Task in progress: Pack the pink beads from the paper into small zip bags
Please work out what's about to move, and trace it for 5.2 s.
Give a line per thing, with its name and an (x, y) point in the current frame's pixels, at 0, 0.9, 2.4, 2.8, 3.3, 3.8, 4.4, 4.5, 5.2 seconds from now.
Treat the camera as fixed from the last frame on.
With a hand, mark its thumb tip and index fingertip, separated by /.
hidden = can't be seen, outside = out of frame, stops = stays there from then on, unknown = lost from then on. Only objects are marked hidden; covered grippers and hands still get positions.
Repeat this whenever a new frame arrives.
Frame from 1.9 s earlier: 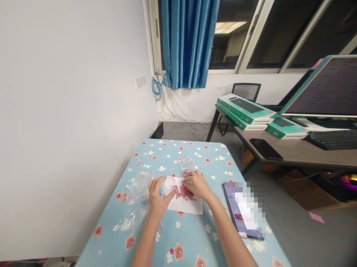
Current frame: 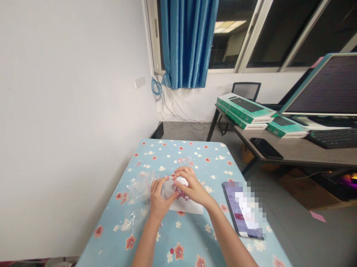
right hand: (175, 182)/(173, 181) (187, 185)/(186, 185) (183, 175)/(183, 177) (175, 178)/(174, 180) (184, 177)/(181, 177) (182, 187)/(183, 186) (181, 186)/(183, 186) (182, 186)/(183, 185) (175, 183)/(174, 183)

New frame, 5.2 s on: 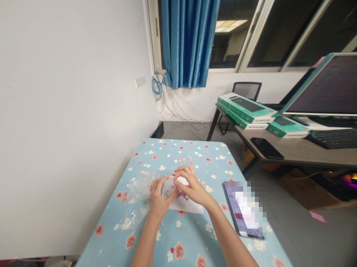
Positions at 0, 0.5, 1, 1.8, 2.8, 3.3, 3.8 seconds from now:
left hand: (175, 188)/(169, 177) (175, 188)/(167, 177) (174, 188)/(167, 177) (174, 188)/(167, 177) (175, 188)/(169, 178) (171, 185)/(168, 175) (165, 181)/(174, 177)
right hand: (175, 182)/(174, 182) (185, 180)/(183, 179) (189, 194)/(185, 193) (186, 193)/(185, 192) (176, 182)/(174, 181) (178, 178)/(176, 178) (177, 181)/(175, 179)

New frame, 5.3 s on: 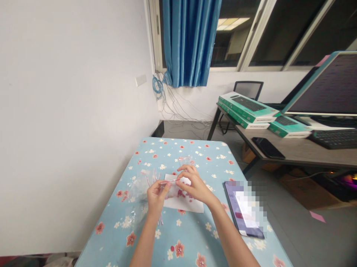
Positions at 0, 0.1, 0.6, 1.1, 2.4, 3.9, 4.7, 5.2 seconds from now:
small clear zip bag: (173, 189) (174, 189) (174, 189) (175, 190) (179, 182) (187, 165) stops
small clear zip bag: hidden hidden hidden hidden hidden (151, 213) (155, 208) (171, 189)
left hand: (170, 183)/(169, 183) (170, 183)/(170, 184) (172, 185)/(171, 183) (172, 184)/(173, 184) (173, 179)/(173, 180) (148, 204)/(145, 194) (162, 216)/(159, 195) (178, 193)/(172, 173)
right hand: (178, 182)/(177, 183) (177, 182)/(177, 184) (176, 183)/(177, 185) (175, 184)/(175, 184) (185, 173)/(184, 173) (168, 191)/(167, 191) (163, 208)/(158, 206) (177, 186)/(171, 187)

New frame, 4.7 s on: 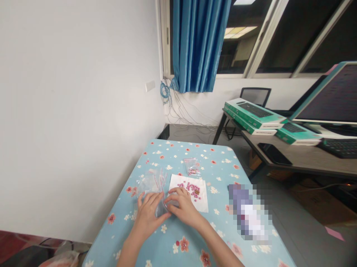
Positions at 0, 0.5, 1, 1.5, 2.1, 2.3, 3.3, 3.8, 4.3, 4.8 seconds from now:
small clear zip bag: (161, 205) (177, 188) (179, 187) stops
left hand: (167, 214)/(165, 194) (184, 193)/(178, 173) (184, 190)/(178, 173) (181, 190)/(179, 175) (183, 188)/(177, 175) (184, 187)/(178, 176) (184, 188)/(178, 175) (184, 188)/(178, 175) (185, 189)/(180, 176) (186, 189)/(181, 176)
right hand: (169, 205)/(164, 204) (183, 186)/(178, 186) (186, 184)/(181, 183) (182, 189)/(179, 190) (180, 194)/(177, 182) (193, 182)/(189, 177) (201, 188)/(198, 190) (199, 190)/(199, 190) (198, 181)/(198, 183) (188, 182)/(185, 183)

